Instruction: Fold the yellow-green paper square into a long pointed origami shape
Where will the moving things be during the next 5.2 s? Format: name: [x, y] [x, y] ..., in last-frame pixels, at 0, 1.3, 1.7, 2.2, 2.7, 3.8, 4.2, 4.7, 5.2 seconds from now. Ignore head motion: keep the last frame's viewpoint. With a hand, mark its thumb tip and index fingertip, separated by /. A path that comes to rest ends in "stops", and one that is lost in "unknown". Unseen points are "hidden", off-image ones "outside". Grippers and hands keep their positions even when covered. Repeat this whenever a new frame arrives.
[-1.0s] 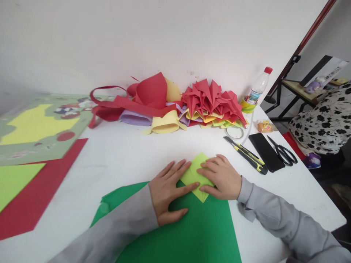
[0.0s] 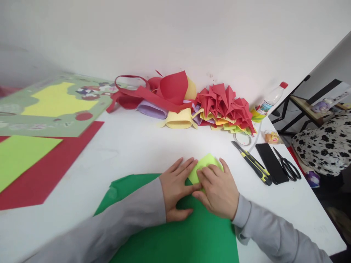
yellow-green folded origami paper: [203, 170] [205, 173] [205, 174] [207, 174] [207, 175] [208, 174] [208, 173] [208, 178] [210, 181]
left hand: [185, 209]/[202, 185] [187, 200]/[198, 174] [190, 204]/[201, 176] [190, 204]/[201, 176] [190, 205]/[205, 181] [192, 206]/[206, 184] [194, 218]/[210, 189] [192, 218]/[212, 194] [193, 218]/[213, 197]
right hand: [190, 194]/[195, 177] [194, 200]/[198, 179] [194, 208]/[199, 188] [197, 219]/[200, 199] [206, 212]/[203, 192] [198, 229]/[204, 202] [203, 222]/[204, 201] [216, 171]/[214, 162] [208, 167]/[211, 157]

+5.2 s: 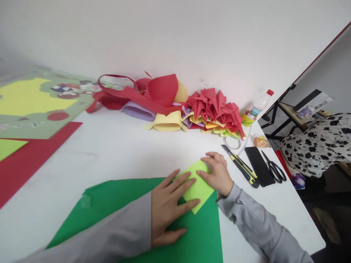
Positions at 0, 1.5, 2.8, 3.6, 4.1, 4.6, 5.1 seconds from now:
left hand: [177, 226]/[200, 203] [182, 226]/[201, 193] [182, 222]/[201, 194] [184, 223]/[199, 196] stops
right hand: [197, 171]/[200, 161] [203, 177]/[199, 181] [211, 175]/[209, 173] [203, 181]/[199, 172] [202, 186]/[201, 175] [202, 190]/[199, 177] [200, 190]/[199, 177]

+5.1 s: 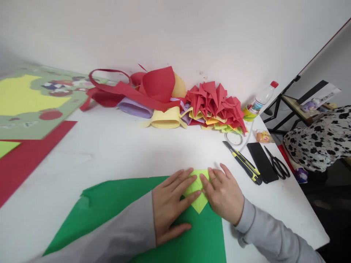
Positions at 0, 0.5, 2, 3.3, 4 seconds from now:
left hand: [186, 222]/[203, 192] [191, 222]/[201, 186] [192, 221]/[197, 185] [180, 224]/[202, 202] [180, 225]/[200, 209]
right hand: [202, 188]/[200, 175] [196, 186]/[202, 170] [205, 183]/[206, 174] [199, 200]/[202, 175] [199, 201]/[202, 175]

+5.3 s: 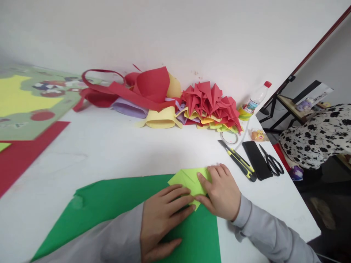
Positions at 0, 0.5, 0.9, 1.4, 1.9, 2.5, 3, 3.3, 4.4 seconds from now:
yellow-green folded origami paper: [192, 185] [192, 184] [192, 186] [192, 186] [192, 184] [195, 182] [198, 178] [193, 184] [192, 184]
left hand: [175, 235]/[201, 211] [178, 235]/[200, 212] [181, 202]/[190, 180] [181, 200]/[191, 181] [183, 202]/[196, 184] [185, 194]/[195, 186] [188, 195]/[198, 181] [181, 196]/[193, 176] [183, 193]/[193, 181]
right hand: [195, 198]/[197, 173] [195, 197]/[197, 174] [194, 198]/[196, 173] [192, 197]/[196, 172] [188, 196]/[195, 172] [202, 166]/[200, 170] [209, 161]/[203, 153] [205, 175]/[198, 165] [200, 192]/[195, 183]

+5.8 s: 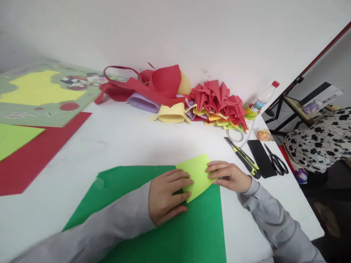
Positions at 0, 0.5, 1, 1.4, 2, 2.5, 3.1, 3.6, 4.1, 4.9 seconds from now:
left hand: [186, 203]/[191, 200] [178, 208]/[192, 206] [178, 209]/[192, 206] [181, 207]/[192, 208] [188, 201]/[190, 208] [187, 201]/[194, 208] [187, 201]/[194, 208] [187, 201]/[194, 207] [187, 201]/[195, 208] [177, 196]/[197, 195]
right hand: [214, 183]/[207, 182] [204, 187]/[206, 182] [197, 176]/[204, 170] [199, 175]/[202, 170] [198, 169]/[201, 170] [196, 168]/[202, 169] [203, 164]/[206, 159] [206, 164]/[208, 158] [207, 165]/[207, 158] [206, 165]/[204, 161]

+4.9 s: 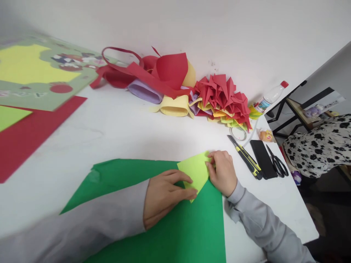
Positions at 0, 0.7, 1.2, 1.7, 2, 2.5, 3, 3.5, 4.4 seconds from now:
left hand: [178, 194]/[199, 193] [191, 201]/[197, 207] [180, 202]/[197, 204] [183, 195]/[195, 204] [189, 189]/[204, 189] [197, 185]/[199, 187] [196, 185]/[199, 188] [197, 185]/[199, 188] [202, 191]/[205, 187]
right hand: [208, 163]/[207, 158] [208, 163]/[206, 159] [207, 163]/[205, 159] [206, 163]/[205, 159] [207, 163]/[205, 158] [209, 161]/[205, 158] [204, 174]/[212, 157] [216, 166]/[213, 156] [214, 167]/[211, 157]

